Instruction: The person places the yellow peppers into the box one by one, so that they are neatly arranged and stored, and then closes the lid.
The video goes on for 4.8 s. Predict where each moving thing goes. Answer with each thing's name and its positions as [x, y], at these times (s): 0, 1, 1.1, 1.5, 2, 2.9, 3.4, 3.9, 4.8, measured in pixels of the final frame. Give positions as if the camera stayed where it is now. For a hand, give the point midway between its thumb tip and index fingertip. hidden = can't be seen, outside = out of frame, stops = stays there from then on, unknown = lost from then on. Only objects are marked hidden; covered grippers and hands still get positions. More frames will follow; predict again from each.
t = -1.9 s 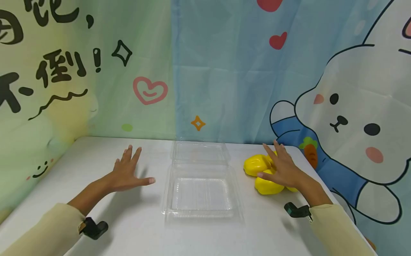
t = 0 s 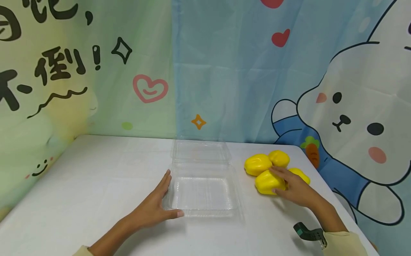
yellow bell pepper: [270, 183] [269, 184] [269, 184] [268, 181] [261, 177] [241, 175] [233, 178] [218, 184] [197, 191]
right hand: [273, 178] [273, 178] [274, 177] [274, 176] [268, 173] [249, 170] [241, 172] [226, 179] [204, 185]

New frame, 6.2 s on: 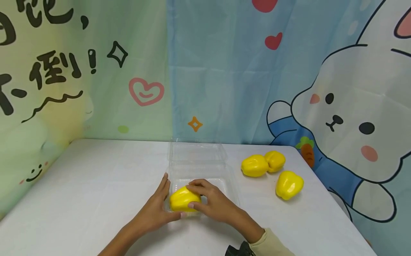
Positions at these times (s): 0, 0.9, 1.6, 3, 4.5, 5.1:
right hand: [193, 193] [194, 192] [203, 189] [261, 177] [293, 168] [293, 174]

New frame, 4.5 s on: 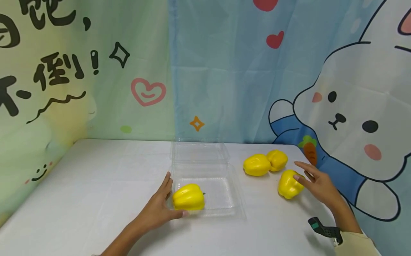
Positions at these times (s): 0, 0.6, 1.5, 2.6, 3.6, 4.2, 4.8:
yellow bell pepper: [291, 184] [291, 184] [290, 187] [283, 185] [267, 176] [253, 172] [239, 175]
right hand: [295, 167] [295, 173] [296, 176] [290, 174] [277, 165] [264, 163] [249, 166]

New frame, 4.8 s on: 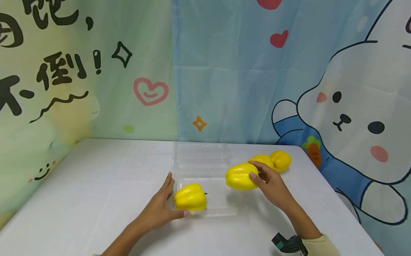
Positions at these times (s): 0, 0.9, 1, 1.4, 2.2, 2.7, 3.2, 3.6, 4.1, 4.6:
yellow bell pepper: [242, 176] [223, 191] [224, 190] [224, 189] [222, 193] stops
right hand: [252, 167] [232, 180] [233, 179] [232, 179] [230, 184] [229, 186] [228, 185] [228, 182] [227, 185] [229, 188]

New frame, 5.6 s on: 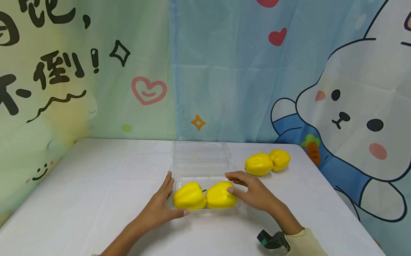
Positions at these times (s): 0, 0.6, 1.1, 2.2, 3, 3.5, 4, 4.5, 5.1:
yellow bell pepper: [259, 164] [259, 164] [259, 164] [259, 165] [258, 165] [255, 166] [254, 163] [250, 160] [242, 156]
right hand: [231, 180] [244, 172] [254, 165] [263, 157] [262, 161] [261, 161] [261, 158] [259, 155] [252, 153]

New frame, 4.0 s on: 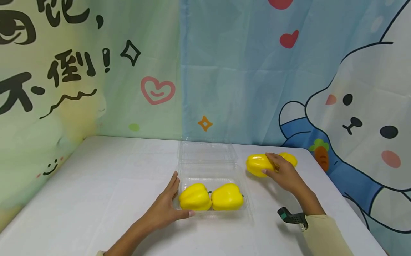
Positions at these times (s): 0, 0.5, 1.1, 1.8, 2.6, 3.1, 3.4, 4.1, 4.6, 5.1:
yellow bell pepper: [261, 166] [257, 163] [250, 159] [235, 160] [217, 162] [213, 164] [208, 166] [201, 173] [199, 175] [198, 176]
right hand: [268, 161] [266, 159] [260, 156] [245, 156] [226, 158] [221, 159] [216, 161] [208, 168] stops

